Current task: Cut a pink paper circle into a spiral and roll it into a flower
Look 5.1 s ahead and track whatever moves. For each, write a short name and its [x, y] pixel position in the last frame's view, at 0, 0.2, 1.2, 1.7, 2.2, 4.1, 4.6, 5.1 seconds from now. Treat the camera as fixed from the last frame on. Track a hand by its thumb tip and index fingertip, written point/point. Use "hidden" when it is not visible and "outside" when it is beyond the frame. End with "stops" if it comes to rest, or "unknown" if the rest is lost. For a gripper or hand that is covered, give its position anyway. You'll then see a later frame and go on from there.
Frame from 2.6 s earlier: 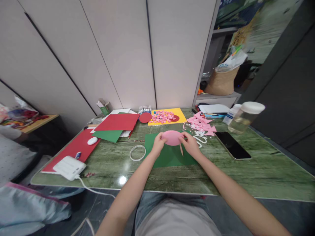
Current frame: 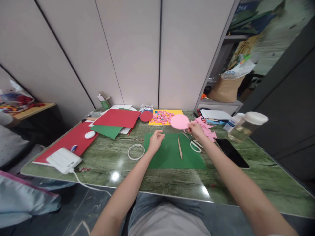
pink paper circle: [180, 122] [183, 113] [181, 115] stops
red and green paper sheets: [117, 119] [117, 119] [115, 112] [119, 118] [118, 120] [121, 114] hidden hidden
left hand: [165, 135]/[164, 132] [163, 134]/[161, 132] [120, 116]/[123, 111] [123, 130]/[124, 122] [96, 129]/[98, 129] [114, 115]/[116, 116] unknown
right hand: [185, 124]/[184, 122] [184, 116]/[183, 115] [193, 138]/[188, 138] [193, 139]/[189, 140] [191, 141]/[187, 142] [189, 142]/[185, 144] [189, 142]/[186, 144] [175, 142]/[172, 141]

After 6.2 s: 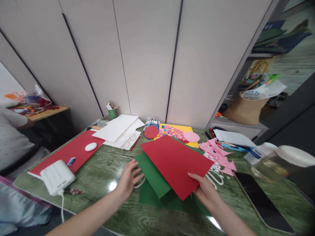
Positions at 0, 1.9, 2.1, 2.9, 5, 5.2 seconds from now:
red and green paper sheets: [173, 164] hidden hidden [194, 194] hidden [114, 137]
white foam sheet: [117, 127] [129, 133] [164, 178] hidden [174, 185] [174, 185]
left hand: [139, 163]/[137, 160] [127, 157]/[122, 147] [168, 212]/[157, 192] [129, 173]/[147, 173] unknown

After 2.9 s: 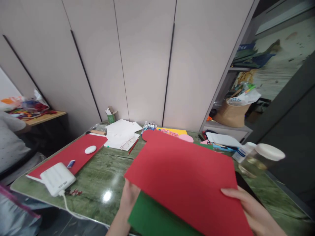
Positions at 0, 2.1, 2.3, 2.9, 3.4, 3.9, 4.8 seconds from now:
red and green paper sheets: [186, 184] hidden [118, 137] stops
white foam sheet: hidden [170, 181] [170, 181] [171, 179] [160, 175] [172, 177] [173, 158]
white-handled scissors: [199, 165] [199, 165] [199, 165] [200, 170] [206, 172] [236, 173] [261, 183]
right hand: [220, 189]/[213, 175] [207, 188]/[203, 184] [209, 180]/[207, 177] [204, 177]/[205, 177] [211, 184]/[208, 184] [222, 170]/[219, 172] [235, 181]/[243, 185]

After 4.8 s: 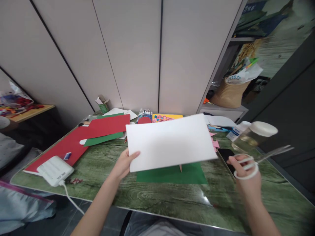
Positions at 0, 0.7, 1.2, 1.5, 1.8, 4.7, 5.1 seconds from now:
white foam sheet: [168, 143] [169, 133] [169, 134] [169, 134] [162, 129] [178, 148] [177, 148]
white-handled scissors: [256, 163] [185, 177] [185, 179] [185, 179] [185, 180] [214, 177] [214, 177]
left hand: [141, 152]/[142, 147] [138, 145]/[139, 138] [139, 147]/[138, 138] [139, 147]/[138, 137] [134, 144]/[134, 137] [140, 145]/[151, 139] [144, 147]/[149, 138]
right hand: [227, 159]/[234, 162] [181, 177]/[179, 185] [181, 179]/[180, 187] [180, 179]/[182, 189] [183, 182]/[182, 190] [211, 151]/[201, 144] [206, 154]/[199, 146]

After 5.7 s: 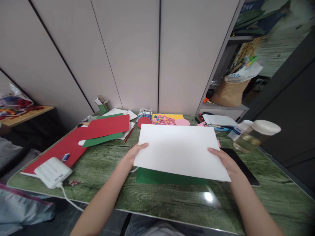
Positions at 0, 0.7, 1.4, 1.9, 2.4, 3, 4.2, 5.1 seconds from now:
left hand: [149, 145]/[152, 142] [149, 146]/[154, 143] [149, 146]/[155, 145] [149, 146]/[156, 146] [150, 146]/[158, 147] [151, 147]/[158, 147] [152, 147]/[160, 148] [154, 148]/[162, 147]

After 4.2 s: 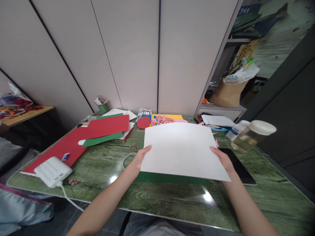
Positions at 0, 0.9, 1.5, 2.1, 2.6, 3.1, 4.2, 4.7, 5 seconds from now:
white foam sheet: [181, 149] [180, 149] [180, 148] [179, 148] [180, 145] [180, 145] [173, 144] [175, 141] [175, 144]
left hand: [152, 147]/[159, 147] [153, 148]/[161, 147] [153, 148]/[161, 147] [154, 148]/[162, 147] [160, 149]/[167, 148] [158, 147]/[164, 145] [163, 146]/[169, 148] [157, 143]/[162, 143] [153, 141]/[154, 138]
right hand: [207, 149]/[197, 145] [206, 149]/[195, 146] [205, 149]/[195, 145] [204, 148]/[194, 144] [195, 151]/[187, 147] [200, 149]/[192, 145] [180, 150]/[177, 153] [190, 146]/[189, 145] [199, 144]/[197, 139]

